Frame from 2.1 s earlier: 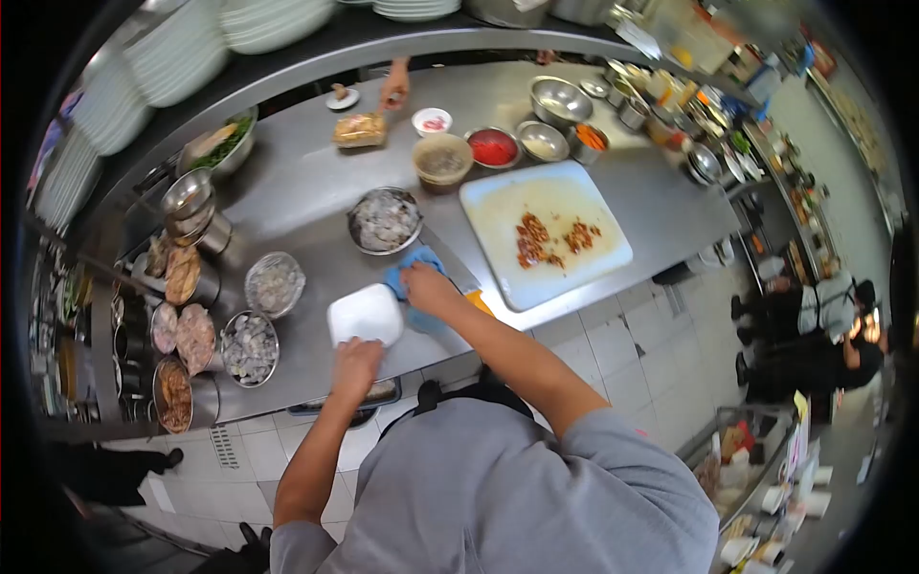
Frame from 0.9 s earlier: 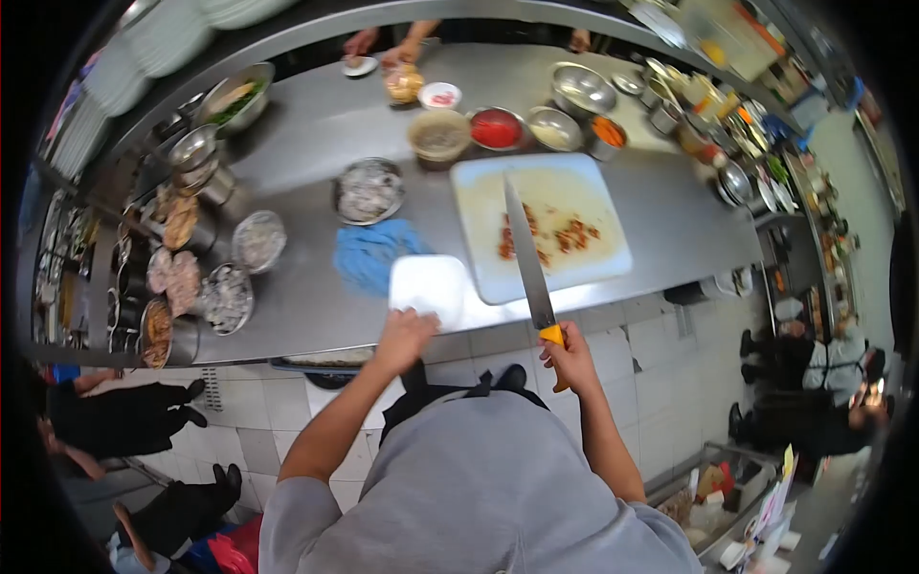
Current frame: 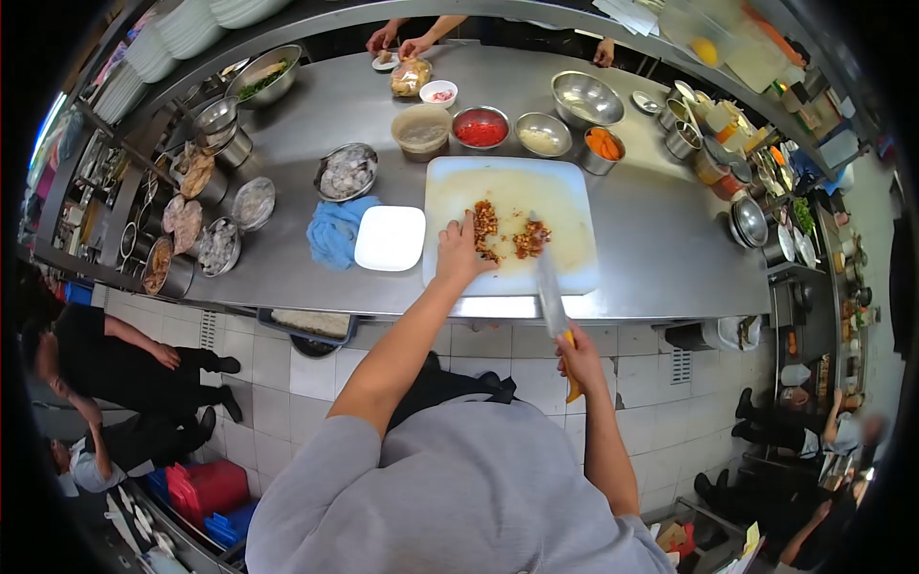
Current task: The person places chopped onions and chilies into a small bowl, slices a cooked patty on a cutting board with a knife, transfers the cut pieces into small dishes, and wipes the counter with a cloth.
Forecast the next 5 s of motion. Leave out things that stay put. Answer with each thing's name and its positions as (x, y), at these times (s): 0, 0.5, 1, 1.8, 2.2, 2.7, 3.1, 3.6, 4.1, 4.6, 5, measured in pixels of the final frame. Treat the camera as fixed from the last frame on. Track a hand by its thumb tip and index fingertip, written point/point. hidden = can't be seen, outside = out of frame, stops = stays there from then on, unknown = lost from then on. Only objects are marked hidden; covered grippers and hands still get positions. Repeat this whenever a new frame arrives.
large knife with yellow handle: (556, 313) (520, 300) (519, 293) (460, 278) (485, 302) (498, 340) (510, 360) (509, 357) (505, 345) (503, 338) (488, 331)
chopped brown meat pieces: (503, 234) (495, 230) (489, 223) (391, 239) (525, 235) stops
left hand: (494, 269)/(468, 215) (491, 256)/(489, 213) (489, 241)/(480, 204) (380, 247)/(377, 218) (379, 221)/(376, 198) (454, 242)/(466, 231) (484, 249)/(490, 224) (469, 240)/(472, 210) (476, 222)/(491, 201) (474, 247)/(489, 225) (486, 254)/(498, 239)
right hand: (559, 338)/(563, 319) (525, 321)/(526, 301) (528, 317)/(528, 297) (482, 314)/(483, 287) (498, 344)/(502, 317) (506, 400)/(515, 376) (507, 415)/(521, 394) (507, 411)/(521, 391) (498, 397)/(513, 377) (498, 382)/(510, 361) (487, 372)/(497, 351)

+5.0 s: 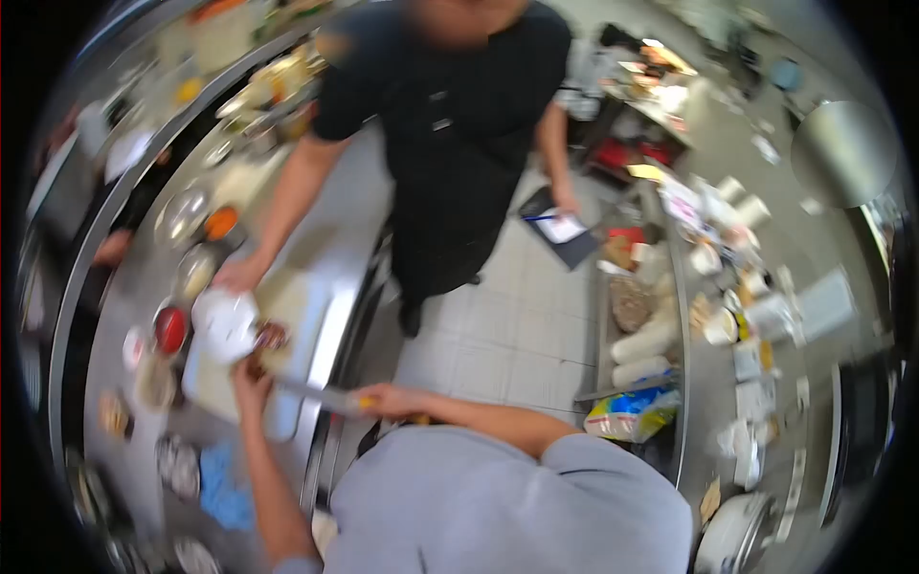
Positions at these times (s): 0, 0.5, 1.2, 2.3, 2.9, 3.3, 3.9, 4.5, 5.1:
large knife with yellow handle: (330, 399) (333, 399) (282, 364) (335, 359) (323, 362) (293, 310) (316, 349) (338, 354) (316, 394)
chopped brown meat pieces: (270, 337) (270, 337) (215, 319) (222, 313) (254, 329) (219, 312) stops
left hand: (269, 376)/(259, 360) (270, 376)/(249, 363) (218, 328)/(203, 314) (273, 358)/(256, 331) (259, 345)/(244, 323) (210, 338)/(196, 322) (248, 367)/(239, 346) (263, 378)/(250, 358) (266, 383)/(247, 370)
right hand: (364, 412)/(348, 397) (365, 410)/(350, 395) (311, 381)/(299, 361) (365, 379)/(354, 360) (353, 374)/(337, 357) (327, 322)/(308, 300) (345, 357)/(335, 344) (372, 364)/(362, 351) (346, 404)/(337, 389)

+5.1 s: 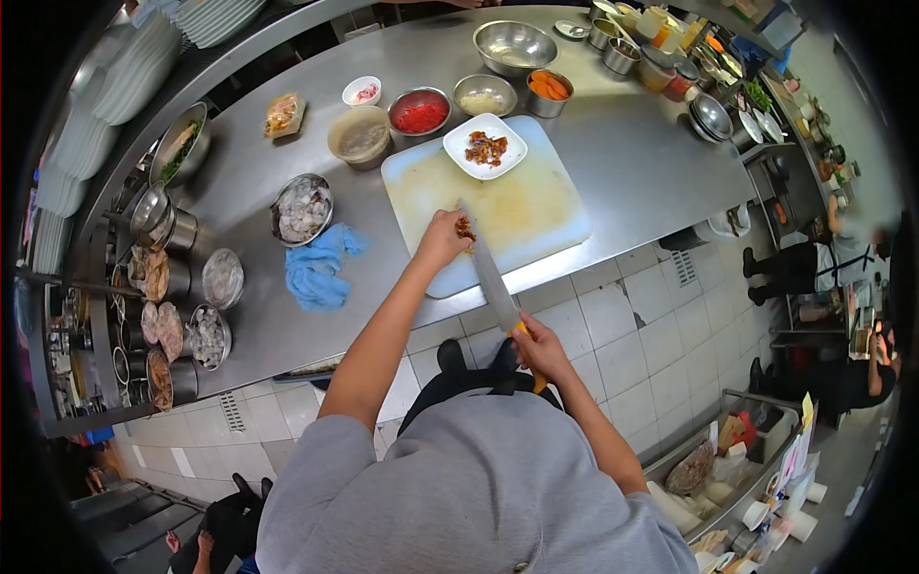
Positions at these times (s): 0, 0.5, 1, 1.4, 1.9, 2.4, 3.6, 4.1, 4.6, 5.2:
blue cloth: (322, 267) (322, 267) (322, 267) (322, 267) (322, 267) (322, 267) (330, 263) (325, 285) (370, 345) (449, 316)
large knife with yellow handle: (500, 297) (524, 244) (536, 216) (558, 260) (524, 290) (522, 286) (501, 274) (466, 316) (515, 248) (446, 315)
left hand: (469, 243)/(463, 215) (477, 174)/(476, 156) (483, 171)/(508, 141) (458, 184)/(458, 164) (456, 241)/(445, 219) (465, 198)/(461, 195) (353, 262)/(339, 251) (314, 278)/(303, 267) (344, 346)/(347, 329) (467, 333)/(461, 304)
right hand: (514, 332)/(516, 312) (537, 280)/(540, 253) (552, 245)/(550, 221) (582, 301)/(577, 277) (547, 327)/(544, 304) (545, 318)/(540, 294) (528, 305)/(526, 276) (507, 335)/(496, 308) (542, 275)/(535, 252) (510, 322)/(508, 303)

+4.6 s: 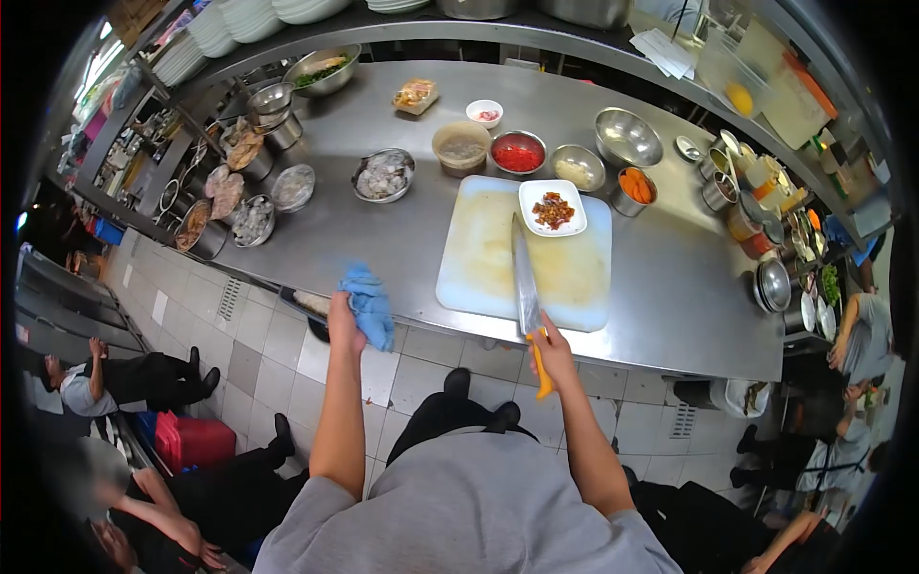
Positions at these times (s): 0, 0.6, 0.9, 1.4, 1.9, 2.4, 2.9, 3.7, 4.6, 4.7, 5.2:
blue cloth: (368, 304) (426, 314) (432, 338) (433, 201) (492, 227) (393, 250) (403, 273) (426, 196) (403, 240) (439, 218) (479, 242)
large knife with yellow handle: (528, 303) (437, 313) (472, 339) (612, 343) (637, 294) (635, 279) stops
left hand: (346, 288)/(357, 279) (439, 333)/(447, 305) (424, 335)/(428, 321) (431, 198)/(423, 184) (488, 253)/(495, 245) (390, 237)/(395, 220) (409, 301)/(421, 293) (438, 224)/(446, 202) (407, 246)/(406, 226) (435, 232)/(436, 209) (477, 275)/(494, 262)
right hand: (535, 335)/(542, 314) (478, 347)/(487, 332) (502, 361)/(504, 347) (610, 380)/(611, 374) (629, 316)/(643, 307) (594, 325)/(595, 314) (447, 371)/(450, 362) (447, 376)/(451, 369) (496, 348)/(496, 340) (494, 347)/(494, 339) (480, 361)/(483, 357)

